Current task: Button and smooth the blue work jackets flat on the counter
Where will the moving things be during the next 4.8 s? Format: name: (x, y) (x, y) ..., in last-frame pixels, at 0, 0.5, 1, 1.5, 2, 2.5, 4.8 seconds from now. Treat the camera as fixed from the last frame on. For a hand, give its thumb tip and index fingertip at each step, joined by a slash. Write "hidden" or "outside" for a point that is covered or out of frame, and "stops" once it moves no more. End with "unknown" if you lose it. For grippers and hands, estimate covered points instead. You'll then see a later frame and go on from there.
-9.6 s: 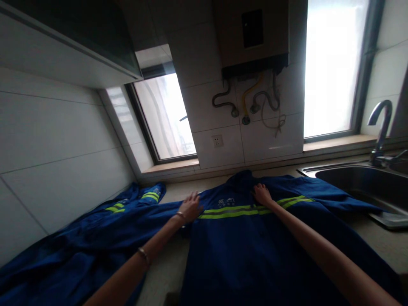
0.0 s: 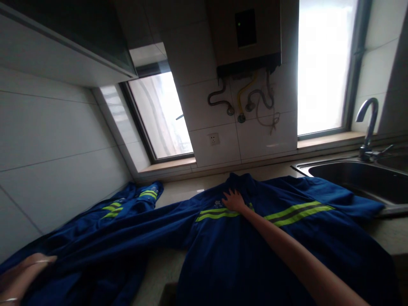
blue work jacket with yellow stripes: (263, 247) (263, 244) (261, 241) (260, 239) (258, 238) (260, 240) (261, 235)
right hand: (223, 200)/(225, 192) (223, 200)/(225, 193) (250, 175)/(247, 174) (280, 177)/(281, 177) (269, 174)/(270, 173) (249, 190)/(252, 188) (294, 173)/(296, 175)

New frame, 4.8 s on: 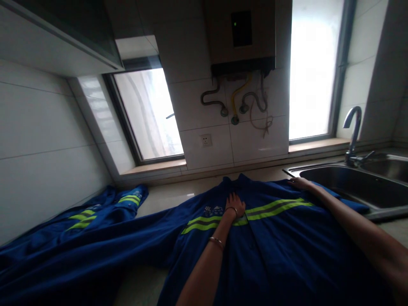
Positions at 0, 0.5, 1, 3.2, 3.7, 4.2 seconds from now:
blue work jacket with yellow stripes: (254, 245) (254, 245) (256, 249) (245, 228) stops
right hand: (287, 178)/(289, 179) (287, 176)/(289, 173) (278, 220)/(274, 205) (240, 195)/(240, 188) stops

